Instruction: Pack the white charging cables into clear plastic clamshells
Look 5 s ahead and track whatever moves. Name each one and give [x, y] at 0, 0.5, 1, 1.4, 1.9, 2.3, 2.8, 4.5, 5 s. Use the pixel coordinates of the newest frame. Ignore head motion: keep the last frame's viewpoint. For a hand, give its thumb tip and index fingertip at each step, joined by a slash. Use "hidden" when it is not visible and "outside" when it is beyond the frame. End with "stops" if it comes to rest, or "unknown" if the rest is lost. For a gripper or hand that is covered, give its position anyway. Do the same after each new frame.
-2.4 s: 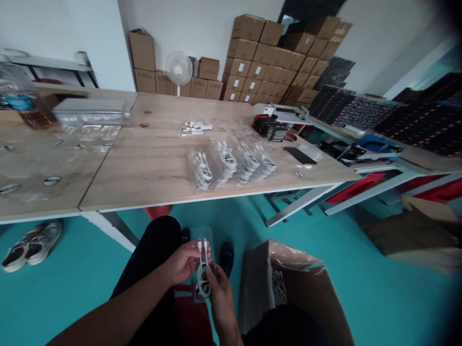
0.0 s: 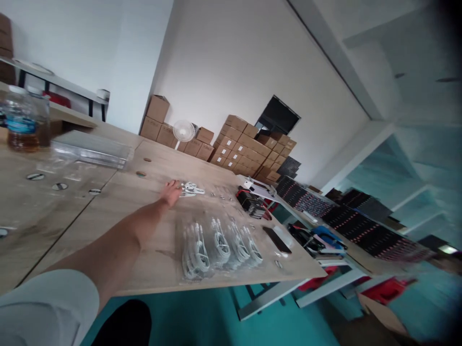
coiled white charging cable: [186, 193] [178, 200] outside outside outside outside outside hidden hidden
left hand: [180, 193]/[183, 193] [168, 189]/[169, 195] outside outside outside outside outside [109, 208]/[114, 204] [121, 214]/[125, 215]

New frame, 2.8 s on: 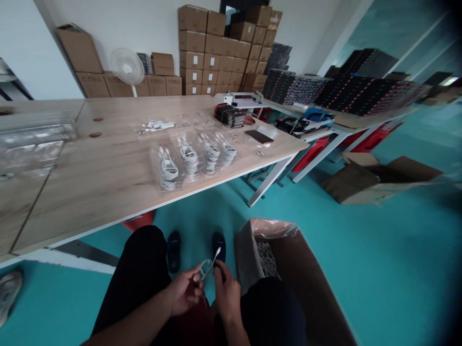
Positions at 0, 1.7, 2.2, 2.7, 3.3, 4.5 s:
coiled white charging cable: [208, 266] hidden hidden hidden [215, 275] [202, 297]
clear plastic clamshell: hidden hidden [45, 154] [194, 253] [201, 265] [199, 283]
left hand: [201, 265]/[196, 280] [67, 169]/[72, 166] [74, 166]/[84, 168] [208, 294]/[198, 301] [196, 255]/[191, 245] [202, 260]/[198, 264]

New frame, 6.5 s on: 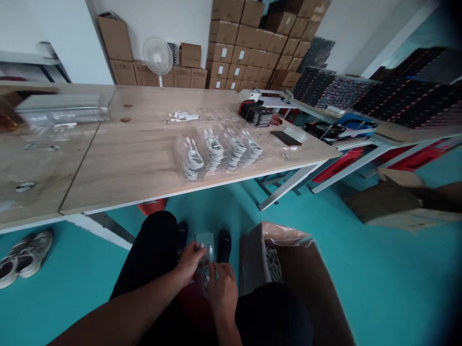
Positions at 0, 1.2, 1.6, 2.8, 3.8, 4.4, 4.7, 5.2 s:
coiled white charging cable: [206, 272] [202, 264] [202, 262] [199, 269] [205, 269] [209, 266] [202, 270] [196, 292]
clear plastic clamshell: [204, 265] [199, 259] [199, 258] [197, 263] [205, 261] [210, 258] [203, 261] [201, 284]
left hand: [210, 247]/[205, 250] [201, 239]/[197, 241] [197, 236]/[194, 238] [203, 241]/[200, 243] [208, 246]/[208, 240] [211, 258]/[211, 245] [210, 251]/[209, 242] [211, 276]/[213, 273]
right hand: [214, 265]/[209, 265] [212, 275]/[213, 275] [210, 272]/[209, 277] [200, 276]/[203, 278] [209, 269]/[209, 266] [212, 268]/[214, 265] [206, 270]/[207, 267] [220, 268]/[214, 262]

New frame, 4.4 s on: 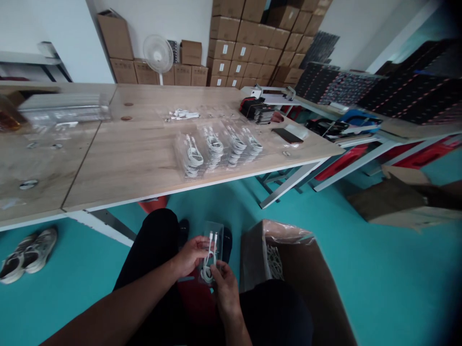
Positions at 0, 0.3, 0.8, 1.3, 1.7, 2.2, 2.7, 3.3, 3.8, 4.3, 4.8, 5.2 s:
coiled white charging cable: [209, 262] [203, 266] [197, 287] [199, 302] [198, 301] [198, 303] [201, 294] [209, 275] [209, 285] [211, 284] [209, 274] [203, 271]
clear plastic clamshell: [211, 255] [204, 257] [201, 280] [205, 298] [205, 296] [205, 298] [208, 289] [212, 269] [211, 276] [213, 276] [209, 267] [204, 263]
left hand: [211, 254]/[211, 241] [210, 247]/[210, 239] [212, 272]/[213, 269] [213, 305]/[219, 296] [213, 303]/[219, 298] [214, 313]/[217, 301] [218, 299]/[221, 283] [214, 275]/[220, 262] [215, 278]/[223, 265] [213, 271]/[220, 256] [211, 256]/[214, 248] [209, 245]/[209, 245]
right hand: [212, 264]/[214, 262] [206, 266]/[207, 264] [220, 264]/[215, 258] [229, 287]/[228, 295] [227, 291]/[224, 295] [224, 302]/[220, 306] [223, 291]/[224, 300] [221, 261]/[222, 261] [223, 257]/[224, 257] [220, 256]/[228, 244] [220, 267]/[219, 256] [206, 277]/[212, 258]

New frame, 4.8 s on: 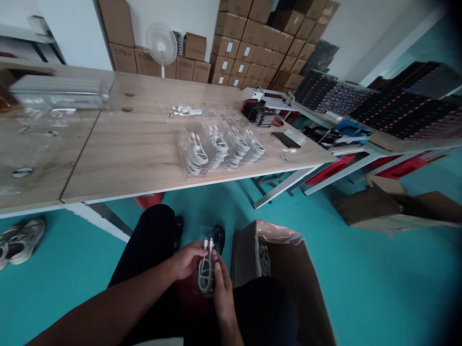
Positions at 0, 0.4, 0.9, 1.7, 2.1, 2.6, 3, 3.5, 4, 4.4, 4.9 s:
coiled white charging cable: [206, 270] [200, 267] [198, 267] [200, 259] [200, 260] [207, 258] [206, 258] [199, 262] [196, 264] stops
clear plastic clamshell: [206, 263] [201, 259] [199, 260] [200, 254] [201, 254] [210, 252] [208, 252] [201, 255] [198, 258] stops
left hand: [208, 253]/[212, 245] [207, 242]/[206, 242] [207, 241]/[205, 234] [204, 238]/[205, 230] [203, 241]/[204, 230] [209, 252]/[209, 237] [210, 253]/[210, 239] [207, 243]/[208, 237] [206, 239]/[205, 231] stops
right hand: [217, 263]/[215, 253] [203, 272]/[209, 254] [201, 272]/[207, 255] [199, 273]/[198, 264] [201, 273]/[200, 263] [205, 270]/[205, 261] [201, 270]/[203, 261] [195, 275]/[196, 266] stops

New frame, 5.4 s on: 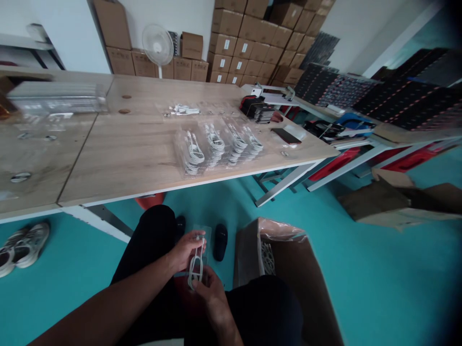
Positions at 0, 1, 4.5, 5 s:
coiled white charging cable: [196, 268] [199, 267] [202, 150] [202, 150]
clear plastic clamshell: [197, 260] [200, 259] [201, 146] [201, 146]
coiled white charging cable: hidden hidden [185, 107] [161, 81]
left hand: [205, 240]/[204, 233] [205, 242]/[206, 231] [182, 108]/[184, 107] [147, 65]/[152, 70]
right hand: [195, 280]/[195, 267] [201, 271]/[198, 262] unknown

